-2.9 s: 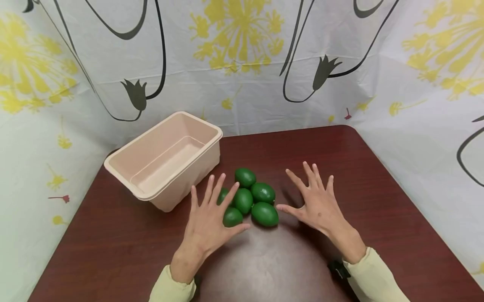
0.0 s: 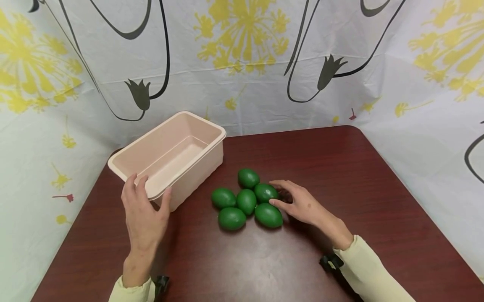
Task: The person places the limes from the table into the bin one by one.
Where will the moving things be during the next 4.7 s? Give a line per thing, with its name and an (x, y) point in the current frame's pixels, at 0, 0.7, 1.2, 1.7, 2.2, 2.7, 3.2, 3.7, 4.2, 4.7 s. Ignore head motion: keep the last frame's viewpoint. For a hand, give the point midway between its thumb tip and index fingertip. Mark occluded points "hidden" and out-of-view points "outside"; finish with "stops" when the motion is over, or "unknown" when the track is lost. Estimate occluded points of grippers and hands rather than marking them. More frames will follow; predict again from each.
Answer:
green lime: (265, 193) (266, 193) (266, 193) (267, 194) (267, 187) (261, 177) (251, 174) (246, 172) (237, 167) (232, 167)
left hand: (162, 183) (152, 182) stops
right hand: (274, 192) (272, 193) (270, 193) (270, 194) (270, 187) (265, 177) (255, 174) (249, 170) (241, 167) (236, 166)

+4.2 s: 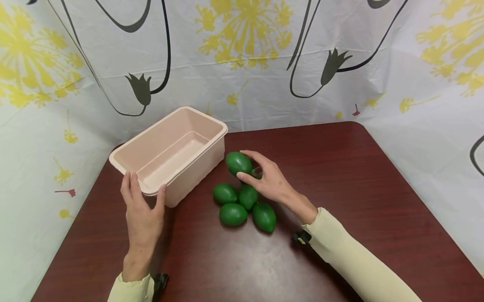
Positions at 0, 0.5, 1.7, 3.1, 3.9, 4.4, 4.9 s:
green lime: (239, 164) (233, 163) (221, 155) (206, 153) (195, 152) (190, 153) (185, 154)
right hand: (242, 164) (238, 163) (229, 156) (215, 152) (208, 151) (202, 151) (198, 151)

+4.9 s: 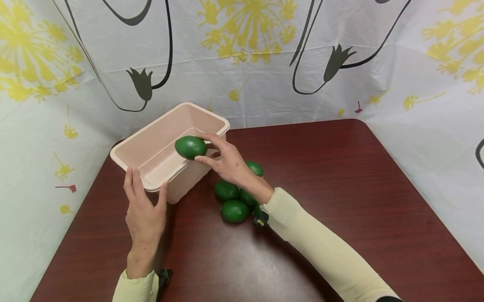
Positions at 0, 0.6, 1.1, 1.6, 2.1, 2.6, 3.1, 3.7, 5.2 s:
right hand: (200, 148) (194, 146) (192, 146) (197, 149) (210, 147) (218, 153) (222, 163) (223, 172) (224, 188)

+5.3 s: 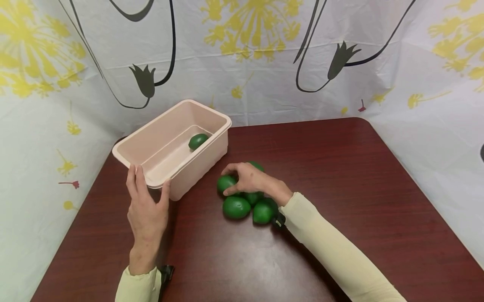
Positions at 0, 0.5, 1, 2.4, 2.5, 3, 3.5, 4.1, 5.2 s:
green lime: (228, 185) (225, 177) (224, 166) (217, 144) (216, 142) (211, 138) (206, 138) (200, 138) (193, 138)
right hand: (227, 185) (224, 176) (224, 164) (219, 142) (218, 141) (213, 138) (208, 136) (204, 135) (198, 135)

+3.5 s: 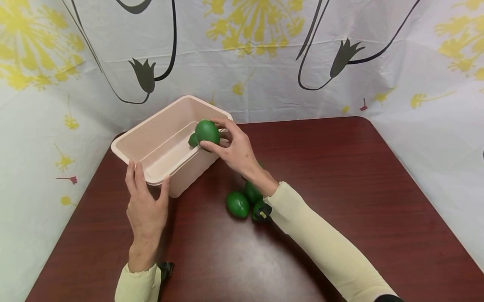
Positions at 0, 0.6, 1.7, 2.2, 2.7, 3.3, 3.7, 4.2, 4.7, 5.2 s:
green lime: (207, 134) (202, 135) (194, 134) (181, 151) stops
right hand: (209, 133) (205, 132) (198, 131) (197, 139) (208, 140) (220, 145) (225, 141) (237, 146) (249, 152) (255, 158)

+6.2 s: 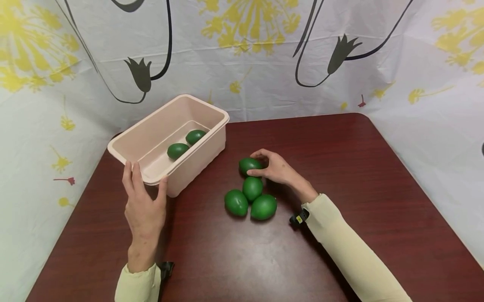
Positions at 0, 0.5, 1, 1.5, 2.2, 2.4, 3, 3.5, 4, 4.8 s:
green lime: (250, 167) (250, 167) (247, 162) (245, 153) (234, 148) (231, 147) (225, 142) (217, 140) (212, 139) (205, 136)
right hand: (253, 165) (252, 164) (250, 159) (249, 151) (239, 145) (236, 145) (230, 141) (223, 141) (219, 140) (211, 138)

